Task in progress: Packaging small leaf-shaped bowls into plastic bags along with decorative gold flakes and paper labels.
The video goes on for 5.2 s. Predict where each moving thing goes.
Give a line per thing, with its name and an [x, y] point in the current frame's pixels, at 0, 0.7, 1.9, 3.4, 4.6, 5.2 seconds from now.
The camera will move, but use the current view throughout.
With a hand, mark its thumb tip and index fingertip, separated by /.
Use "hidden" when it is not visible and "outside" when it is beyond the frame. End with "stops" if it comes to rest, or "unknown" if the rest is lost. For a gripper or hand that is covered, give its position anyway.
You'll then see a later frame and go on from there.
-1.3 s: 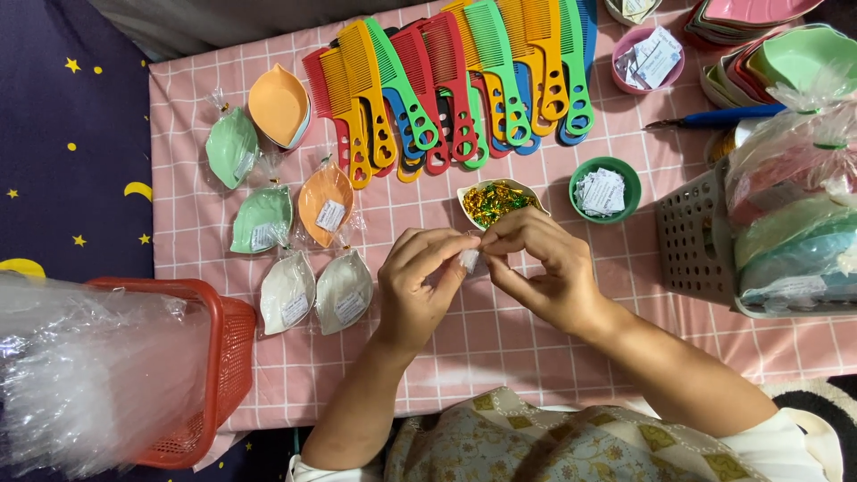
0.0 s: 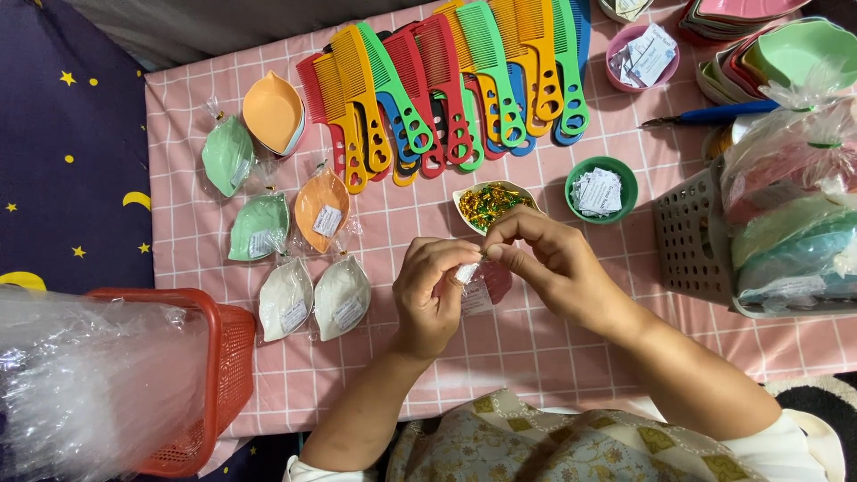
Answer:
pink leaf-shaped bowl in a clear plastic bag: [479, 284] [494, 287] [501, 305] [475, 274] [468, 264] [457, 259]
left hand: [464, 258]/[481, 261] [476, 263]/[491, 261] [481, 250]/[480, 248] [450, 235]/[460, 231] [455, 228]/[463, 217] [443, 221]/[451, 210]
right hand: [490, 250]/[486, 257] [491, 262]/[492, 255] [487, 242]/[478, 240] [475, 249]/[482, 210] [449, 236]/[458, 251] [465, 244]/[470, 238]

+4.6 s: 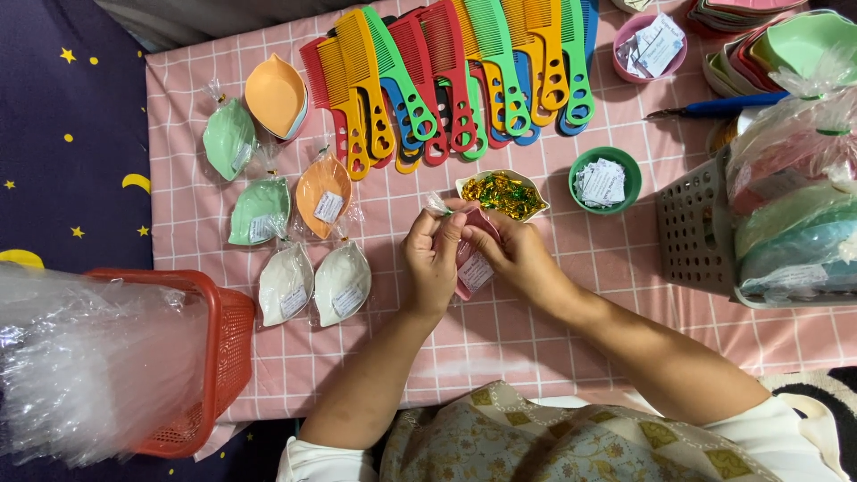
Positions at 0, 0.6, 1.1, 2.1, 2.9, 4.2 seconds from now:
pink leaf-shaped bowl in a clear plastic bag: [470, 252] [459, 246] [475, 211] [494, 224] [163, 124] [189, 155]
left hand: [458, 215]/[466, 204] [445, 207]/[454, 197] [489, 238]/[428, 181] [509, 250]/[469, 197] [209, 157]/[123, 135] [256, 99]/[237, 71]
right hand: [452, 223]/[460, 238] [467, 231]/[473, 226] [492, 202]/[489, 199] [481, 210]/[486, 192] [533, 177]/[534, 152] [539, 176]/[538, 156]

